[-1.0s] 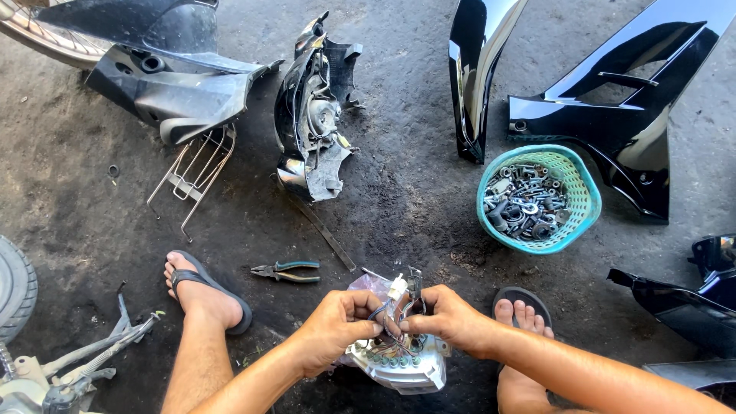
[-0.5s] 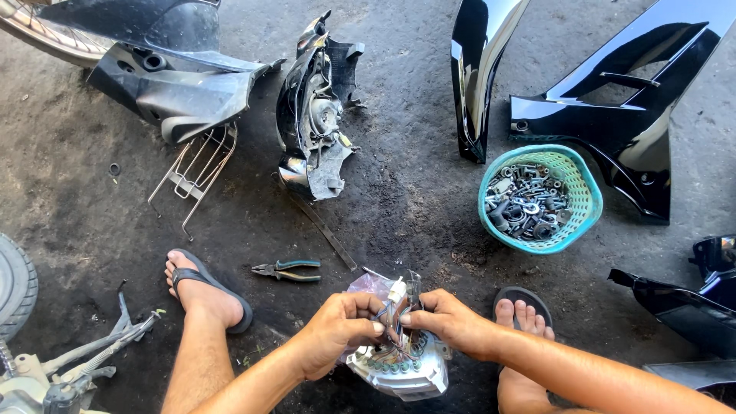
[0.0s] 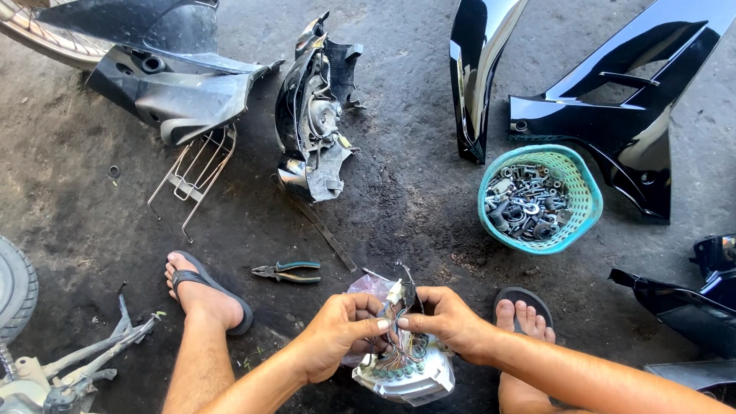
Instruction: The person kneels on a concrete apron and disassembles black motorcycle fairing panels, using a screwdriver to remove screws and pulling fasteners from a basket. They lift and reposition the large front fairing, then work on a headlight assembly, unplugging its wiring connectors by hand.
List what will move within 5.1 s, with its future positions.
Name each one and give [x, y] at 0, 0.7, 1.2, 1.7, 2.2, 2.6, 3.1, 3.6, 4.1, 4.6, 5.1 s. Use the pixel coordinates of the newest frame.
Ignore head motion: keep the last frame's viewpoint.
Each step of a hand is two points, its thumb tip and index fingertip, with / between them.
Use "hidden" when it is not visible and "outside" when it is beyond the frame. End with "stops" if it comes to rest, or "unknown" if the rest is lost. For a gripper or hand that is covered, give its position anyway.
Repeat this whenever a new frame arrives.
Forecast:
left hand: [385, 320]/[388, 321] [393, 337]/[387, 331] [401, 349]/[390, 327] [396, 342]/[385, 340] [390, 338]/[390, 333] [388, 318]/[393, 317] [393, 337]/[395, 319] [391, 316]/[396, 317] [388, 320]/[390, 323] [384, 323]/[384, 330] [381, 318]/[394, 324]
right hand: [400, 321]/[393, 314] [403, 321]/[399, 317] [404, 323]/[402, 318] [403, 325]/[399, 320] [404, 321]/[398, 317] [407, 309]/[399, 306] [407, 309]/[400, 302] [410, 308]/[402, 303] [404, 319]/[398, 313] [398, 325]/[389, 319] [400, 319]/[389, 313]

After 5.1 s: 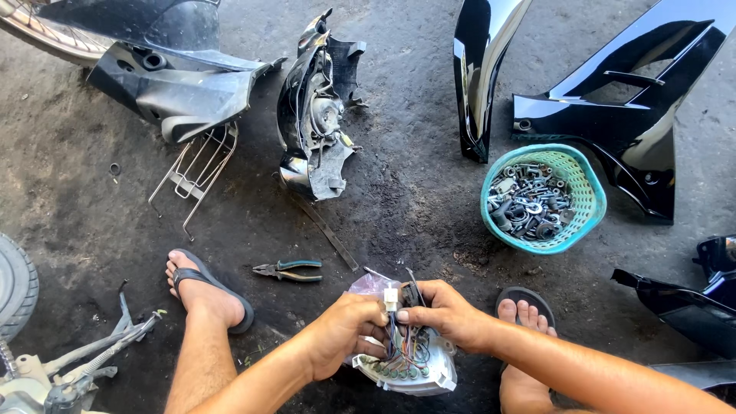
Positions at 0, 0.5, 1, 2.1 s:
white instrument cluster with wiring harness: [406, 359] [409, 355] [409, 355] [400, 337]
left hand: [383, 315]/[396, 321] [387, 319]/[391, 322] [390, 314]/[390, 315] [380, 295]/[376, 296]
right hand: [401, 316]/[391, 311] [405, 312]/[400, 310] [407, 307]/[399, 303] [406, 281]/[400, 278]

